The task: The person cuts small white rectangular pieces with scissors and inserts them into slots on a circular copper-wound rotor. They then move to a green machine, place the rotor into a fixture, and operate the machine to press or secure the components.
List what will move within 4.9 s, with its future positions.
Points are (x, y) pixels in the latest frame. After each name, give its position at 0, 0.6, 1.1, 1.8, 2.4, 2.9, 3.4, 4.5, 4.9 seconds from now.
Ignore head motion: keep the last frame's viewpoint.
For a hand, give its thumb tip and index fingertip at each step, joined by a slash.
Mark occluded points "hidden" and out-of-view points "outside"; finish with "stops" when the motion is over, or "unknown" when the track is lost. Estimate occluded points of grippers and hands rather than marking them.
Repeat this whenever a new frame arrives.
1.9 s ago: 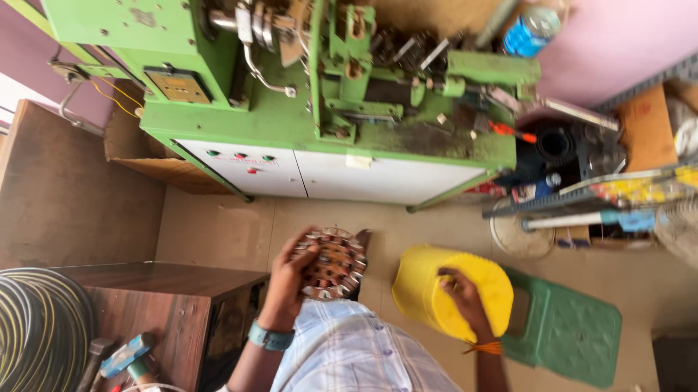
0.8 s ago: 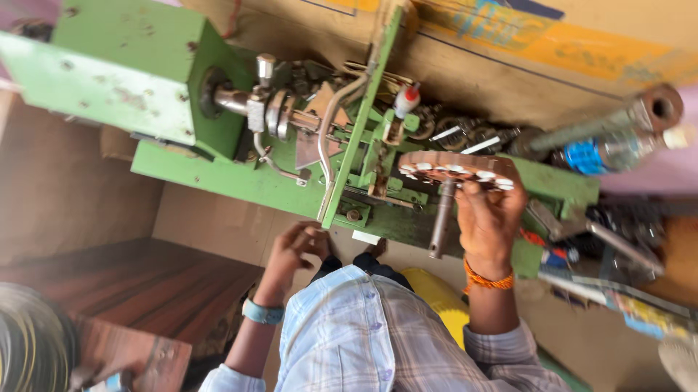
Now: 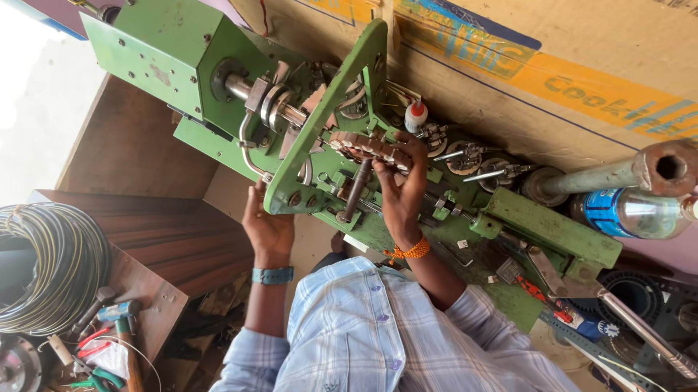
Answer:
round slotted rotor with shaft and white inserts: (369, 150) (370, 153) (376, 165) stops
metal winding die with round base and wing plates: (297, 117) (311, 130) (304, 135) (296, 126) (345, 138) (335, 102) (279, 169) (332, 368) (503, 216)
metal winding die with round base and pin handle: (464, 158) (464, 158) (464, 158) (464, 158) (470, 161) (475, 163) (477, 155) (407, 249) (407, 249)
steel lever handle: (646, 332) (646, 332) (646, 332) (659, 304) (655, 306) stops
left hand: (250, 189)/(268, 175) (289, 161)/(301, 156) (295, 164)/(308, 158) (267, 150)/(275, 143) (350, 165)/(356, 152) (322, 110)/(341, 100) (269, 178)/(284, 171) (341, 353)/(381, 360) (371, 290)/(391, 256)
right hand: (378, 162)/(396, 142) (407, 185)/(434, 155) outside outside/(688, 317) (598, 231)/(595, 234) (474, 186)/(475, 156) (471, 164)/(470, 148) (374, 353)/(378, 302) (498, 236)/(519, 210)

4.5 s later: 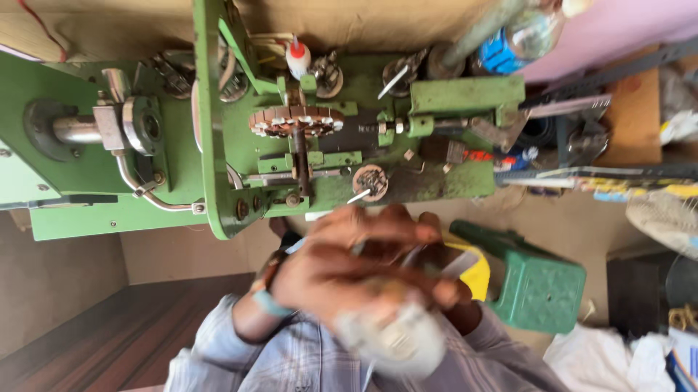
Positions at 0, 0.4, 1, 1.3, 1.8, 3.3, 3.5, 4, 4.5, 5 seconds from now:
metal winding die with round base and wing plates: (395, 321) (430, 99) (367, 74) (363, 78) stops
metal winding die with round base and pin handle: (370, 183) (370, 183) (370, 183) (370, 181) (372, 181) (432, 165) (451, 181) outside (133, 42) (166, 92)
left hand: (392, 302)/(431, 280) (364, 239)/(362, 197) (357, 225)/(354, 205) (370, 197)/(359, 169) (378, 199)/(363, 162) (412, 184)/(386, 158) (436, 218)/(419, 172) (100, 252)/(110, 247) (243, 157)/(249, 153) (236, 79)/(246, 63)
right hand: (404, 287)/(379, 243) (434, 122)/(438, 88) (379, 85)/(352, 76) (374, 90)/(349, 80) (410, 146)/(401, 140) (458, 210)/(413, 146) (488, 195)/(444, 126) (203, 60)/outside (207, 41)/(163, 2) (248, 116)/(230, 70)

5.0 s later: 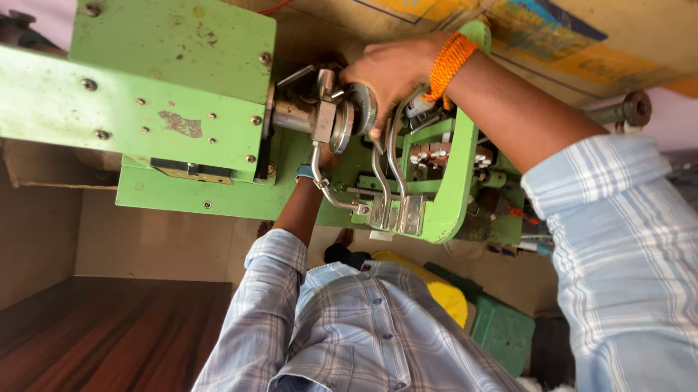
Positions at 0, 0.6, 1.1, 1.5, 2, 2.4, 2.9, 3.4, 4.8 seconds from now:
round slotted rotor with shaft and white inserts: (442, 156) (442, 156) (442, 156) (428, 154) (423, 148) (437, 151) (436, 151) (422, 141) (436, 155)
metal winding die with round base and pin handle: (364, 109) (359, 135) (361, 132) stops
left hand: (347, 102)/(356, 92) (343, 152)/(357, 136) (320, 158)/(325, 134) (359, 155)/(359, 128) (366, 155)/(361, 135) (386, 162)/(387, 138) (406, 160)/(408, 141) (376, 152)/(372, 138) (397, 165)/(394, 148)
right hand: (380, 141)/(367, 98) (366, 120)/(347, 81) (530, 153)/(516, 154) (452, 160)/(460, 145) (439, 168)/(435, 133) (444, 165)/(443, 134) (438, 156)/(445, 132) (425, 150)/(432, 130) (441, 158)/(453, 132)

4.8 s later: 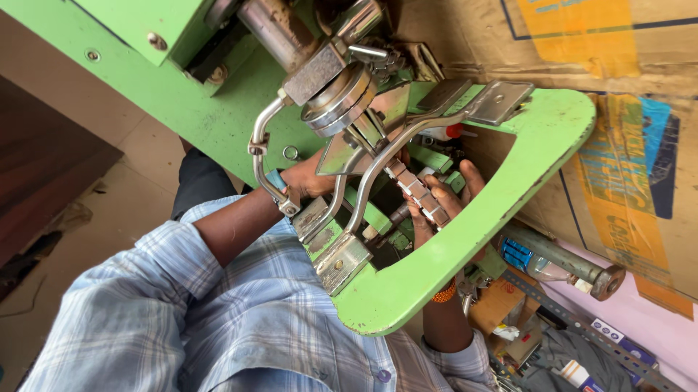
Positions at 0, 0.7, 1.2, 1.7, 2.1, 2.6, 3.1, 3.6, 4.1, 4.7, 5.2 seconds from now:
round slotted rotor with shaft and white inserts: (416, 192) (412, 182) (433, 160) (421, 145) (419, 143) (423, 152) (422, 151) (414, 153) (422, 140) (424, 144) (429, 140)
left hand: (370, 167)/(380, 148) (353, 159)/(360, 157) (378, 151)/(388, 113) (365, 137)/(374, 115) (366, 124)/(369, 101) (376, 133)/(378, 96) (368, 126)/(371, 95) (355, 132)/(361, 109) (370, 106)/(375, 100) (375, 113)/(382, 109) (383, 110)/(391, 89)
right hand: (418, 199)/(448, 183) (414, 193)/(433, 178) (413, 182)/(430, 161) (425, 164)/(458, 155) (427, 208)/(464, 155) (439, 192)/(466, 149) (415, 168)/(439, 157) (408, 175)/(440, 153) (413, 168)/(448, 139) (414, 169)/(432, 146) (419, 168)/(438, 142)

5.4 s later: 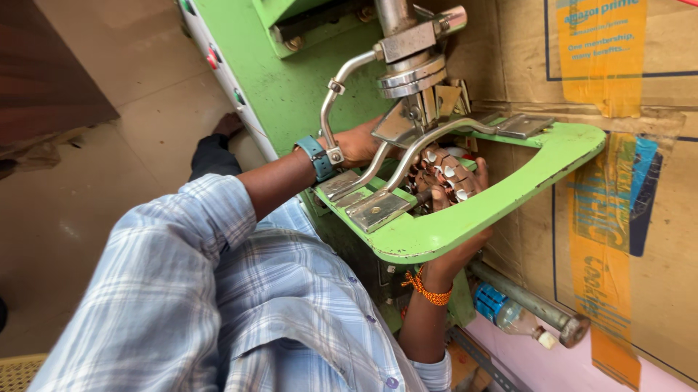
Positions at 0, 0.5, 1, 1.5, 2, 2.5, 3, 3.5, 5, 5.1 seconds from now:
round slotted rotor with shaft and white inserts: (445, 176) (454, 178) (440, 177) (452, 185) (435, 188) (422, 194) (428, 207) (428, 214) (451, 216) (451, 217)
left hand: (401, 154)/(407, 113) (412, 162)/(417, 149) (402, 155)/(409, 137) (405, 166)/(411, 138) (392, 163)/(399, 144) (380, 164)/(387, 160) (390, 170)/(400, 158) (374, 184)/(383, 156) (407, 184)/(420, 152) (406, 184)/(419, 153)
right hand: (435, 181)/(459, 166) (442, 186)/(467, 172) (437, 191)/(469, 172) (435, 190)/(456, 171) (425, 194)/(451, 169) (421, 197)/(455, 174) (424, 211)/(441, 194) (427, 215)/(445, 200) (440, 217)/(459, 199) (441, 218)/(464, 200)

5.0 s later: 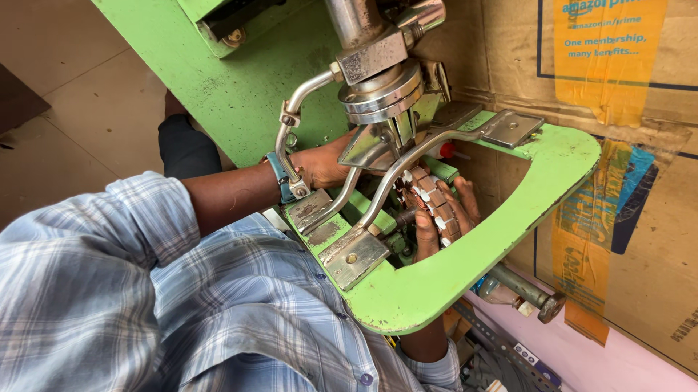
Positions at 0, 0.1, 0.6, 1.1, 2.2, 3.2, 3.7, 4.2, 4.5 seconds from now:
round slotted rotor with shaft and white inserts: (430, 205) (430, 206) (423, 205) (421, 205) (421, 169) (411, 159) (386, 151) (394, 153) (405, 161)
steel lever handle: hidden hidden hidden hidden hidden hidden (456, 381) (405, 321) (398, 321)
left hand: (383, 170)/(395, 129) (382, 170)/(393, 131) (371, 166)/(383, 136) (356, 168)/(367, 138) (360, 144)/(374, 104) (366, 138)/(372, 120) (327, 111)/(319, 93) (361, 130)/(360, 125) (370, 127)/(374, 121)
right hand: (419, 214)/(438, 192) (419, 215)/(442, 194) (416, 214)/(441, 194) (418, 209)/(439, 191) (422, 187)/(432, 169) (408, 170)/(438, 155) (404, 211)/(456, 176) (423, 327)/(408, 322) (409, 330)/(382, 330)

